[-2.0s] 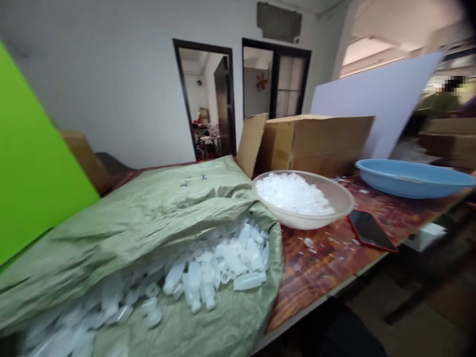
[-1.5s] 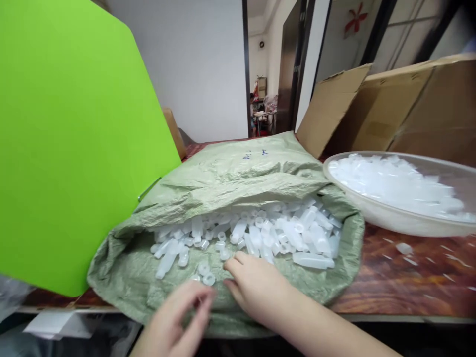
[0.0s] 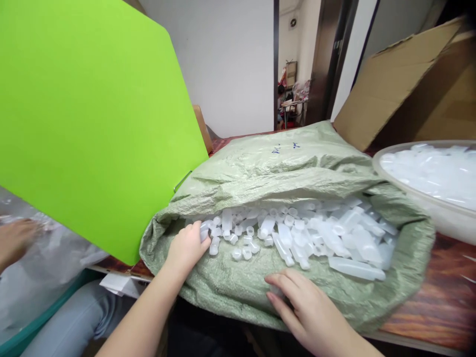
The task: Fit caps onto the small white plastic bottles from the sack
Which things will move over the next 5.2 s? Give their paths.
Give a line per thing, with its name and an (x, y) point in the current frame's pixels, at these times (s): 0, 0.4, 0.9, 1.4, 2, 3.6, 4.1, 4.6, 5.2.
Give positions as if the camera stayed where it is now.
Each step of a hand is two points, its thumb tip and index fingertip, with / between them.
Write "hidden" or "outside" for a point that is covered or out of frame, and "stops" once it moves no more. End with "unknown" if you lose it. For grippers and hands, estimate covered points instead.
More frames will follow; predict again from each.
bunch of small white plastic bottles: (204, 232) (235, 285) (307, 340) outside outside outside outside outside outside
small white plastic cap: hidden (294, 298) (342, 351) outside outside hidden hidden hidden hidden
small white plastic cap: hidden hidden hidden hidden hidden hidden (322, 258) outside outside
left hand: (204, 235)/(201, 230) (249, 268)/(246, 263) (319, 317)/(291, 293) (321, 348)/(303, 347) (323, 352)/outside (294, 330)/(290, 331) (295, 330)/(292, 340) (310, 336)/(306, 355) (308, 343)/outside
right hand: (275, 296)/(267, 286) (291, 313)/(284, 288) outside outside outside (334, 272)/(328, 269) (325, 264)/(322, 255) outside outside

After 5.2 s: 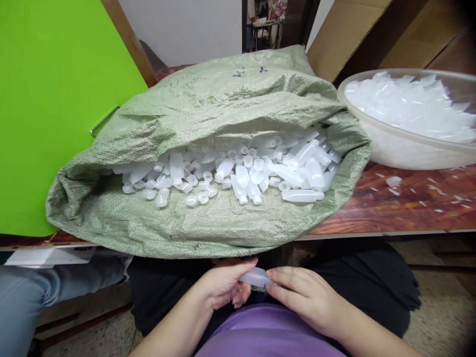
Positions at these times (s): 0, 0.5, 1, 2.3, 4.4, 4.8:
left hand: (255, 257)/(251, 293) (255, 256)/(251, 283) (251, 259)/(248, 286) (127, 193)/(137, 186) (181, 160)/(178, 151) unknown
right hand: (279, 293)/(266, 286) (268, 269)/(270, 280) (267, 272)/(264, 281) (199, 205)/(193, 206) (224, 225)/(215, 218) (225, 226)/(216, 219)

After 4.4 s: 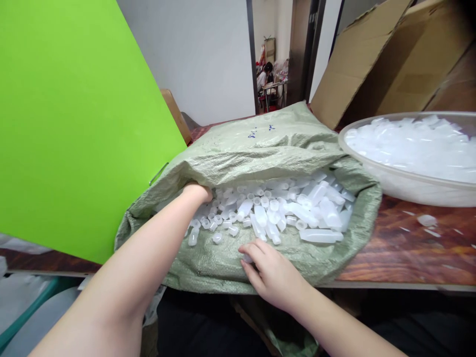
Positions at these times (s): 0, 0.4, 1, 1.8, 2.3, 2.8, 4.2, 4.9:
bunch of small white plastic bottles: hidden hidden (199, 230) (281, 352) (278, 329) (272, 324) hidden (268, 324)
small white plastic cap: (247, 258) (248, 258) (257, 252) outside (303, 343) (297, 333) hidden hidden
right hand: (248, 262)/(239, 254) (249, 263)/(240, 256) (254, 259)/(249, 243) outside (297, 322)/outside (296, 331)/(295, 335) (303, 280)/(304, 286) (304, 241)/(305, 234)

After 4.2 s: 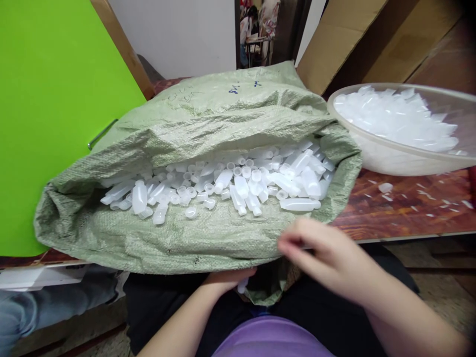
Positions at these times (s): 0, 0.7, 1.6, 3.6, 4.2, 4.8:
bunch of small white plastic bottles: hidden (243, 288) (250, 279) (249, 281) (250, 282) (262, 288)
small white plastic cap: (282, 195) (287, 200) (266, 273) hidden hidden hidden
small white plastic cap: (272, 190) (272, 190) (272, 190) (272, 190) (270, 205) (280, 295)
right hand: (283, 251)/(282, 255) (287, 212)/(288, 205) (277, 287)/(265, 280) (268, 277)/(261, 271) (272, 206)/(272, 198) (283, 303)/(272, 288)

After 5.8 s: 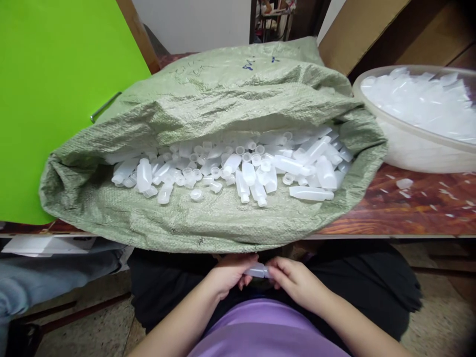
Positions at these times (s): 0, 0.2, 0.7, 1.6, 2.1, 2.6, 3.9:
small white plastic cap: (289, 179) (289, 179) (289, 179) (286, 180) (296, 190) (293, 204) (311, 231)
bunch of small white plastic bottles: (251, 188) (251, 188) (251, 188) (251, 188) (251, 188) (248, 186) (270, 222)
left hand: (259, 253)/(253, 275) (258, 252)/(251, 274) (259, 256)/(252, 271) (255, 279)/(269, 283) (236, 195)/(245, 191) (235, 183)/(250, 163) (268, 222)/(281, 201)
right hand: (271, 267)/(267, 273) (269, 265)/(267, 266) (264, 266)/(266, 271) (291, 187)/(294, 180) (300, 197)/(302, 192) (294, 209)/(294, 192) (299, 228)/(293, 225)

